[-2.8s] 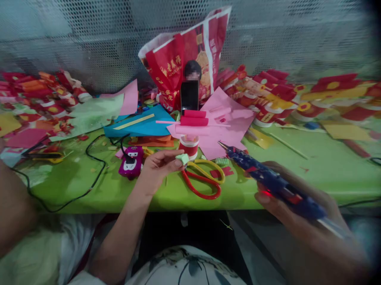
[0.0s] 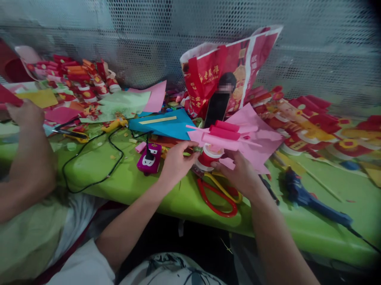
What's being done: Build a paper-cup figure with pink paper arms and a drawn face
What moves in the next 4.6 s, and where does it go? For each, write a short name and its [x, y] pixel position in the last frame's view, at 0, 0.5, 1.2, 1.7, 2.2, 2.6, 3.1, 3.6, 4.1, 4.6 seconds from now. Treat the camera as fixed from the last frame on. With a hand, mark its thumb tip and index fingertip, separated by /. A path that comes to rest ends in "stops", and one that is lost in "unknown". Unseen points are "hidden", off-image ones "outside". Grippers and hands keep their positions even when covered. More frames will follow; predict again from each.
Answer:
left hand: [199, 153]/[201, 145] [199, 152]/[200, 145] [198, 153]/[201, 146] [201, 154]/[195, 135] [201, 155]/[191, 132] [202, 157]/[189, 129] [201, 155]/[192, 130] [202, 155]/[194, 129] [202, 158]/[192, 128] [198, 156]/[193, 145]

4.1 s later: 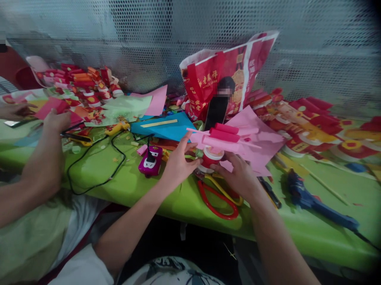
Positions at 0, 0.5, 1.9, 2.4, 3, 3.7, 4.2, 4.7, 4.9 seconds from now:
left hand: [202, 160]/[192, 130] [198, 158]/[194, 147] [203, 161]/[195, 142] [201, 164]/[192, 144] [205, 184]/[211, 179] [258, 200]/[260, 183] [257, 193]/[255, 181] [260, 199]/[259, 183] [264, 200]/[262, 184]
right hand: [212, 162]/[217, 157] [212, 162]/[216, 156] [212, 162]/[216, 155] [229, 173]/[231, 158] [270, 190]/[263, 183] [264, 189]/[255, 180] [270, 196]/[269, 182] [265, 198]/[261, 183] [266, 198]/[264, 185]

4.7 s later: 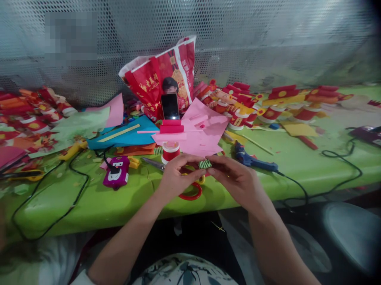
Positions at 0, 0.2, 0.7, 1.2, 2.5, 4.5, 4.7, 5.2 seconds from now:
blue hot glue gun: [250, 160] [250, 160] [250, 160] [250, 160] [310, 149] hidden [258, 189] [251, 186]
right hand: [209, 170]/[205, 159] [210, 170]/[208, 159] [211, 171]/[209, 162] [215, 171]/[212, 160] [288, 158]/[288, 164] unknown

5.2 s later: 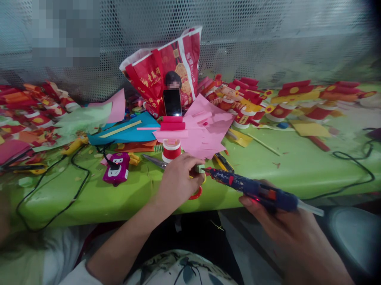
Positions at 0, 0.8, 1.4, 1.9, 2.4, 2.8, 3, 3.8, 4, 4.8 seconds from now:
blue hot glue gun: [255, 188] [256, 188] [253, 191] [253, 190] [254, 188] [250, 188] [248, 187] [251, 166] stops
left hand: [200, 174]/[206, 164] [200, 174]/[206, 165] [199, 175]/[206, 166] [199, 175]/[206, 167] [199, 174]/[205, 166] [198, 174]/[203, 165] [197, 174]/[203, 165] [208, 172]/[203, 163] [209, 176]/[203, 164] [211, 172]/[210, 158]

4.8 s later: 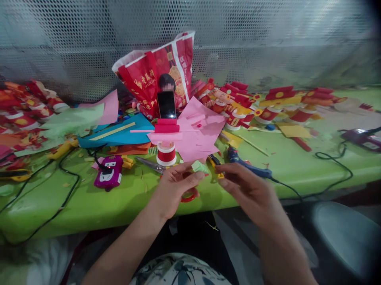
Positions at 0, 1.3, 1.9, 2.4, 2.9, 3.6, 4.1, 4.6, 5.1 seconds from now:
green folded paper spring: [199, 167] [184, 149] [180, 149] stops
left hand: [205, 174]/[203, 161] [170, 160]/[148, 131] stops
right hand: [221, 178]/[217, 168] [186, 152]/[186, 148] [181, 150]/[182, 146] [181, 149]/[181, 145] [180, 149]/[180, 145] [178, 149]/[179, 145] [177, 151]/[177, 145] [175, 150]/[176, 144] [177, 147]/[174, 143]

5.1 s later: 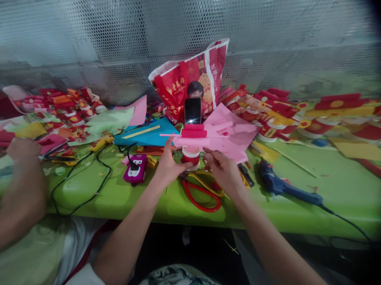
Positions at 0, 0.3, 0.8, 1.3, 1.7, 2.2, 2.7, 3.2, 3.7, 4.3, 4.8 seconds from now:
left hand: [194, 164]/[173, 135] [194, 164]/[176, 135] [193, 164]/[175, 136] [194, 164]/[175, 136] [193, 164]/[174, 136] [193, 164]/[175, 137] [191, 165]/[169, 135] [187, 165]/[164, 135] [162, 173]/[162, 166] [160, 182]/[158, 203] [173, 189]/[167, 207]
right hand: [203, 154]/[199, 149] [203, 153]/[197, 155] [202, 153]/[195, 153] [208, 155]/[207, 153] [208, 156]/[206, 155] [203, 158]/[200, 158] [210, 161]/[210, 155] [224, 174]/[220, 170] [204, 193]/[201, 188] stops

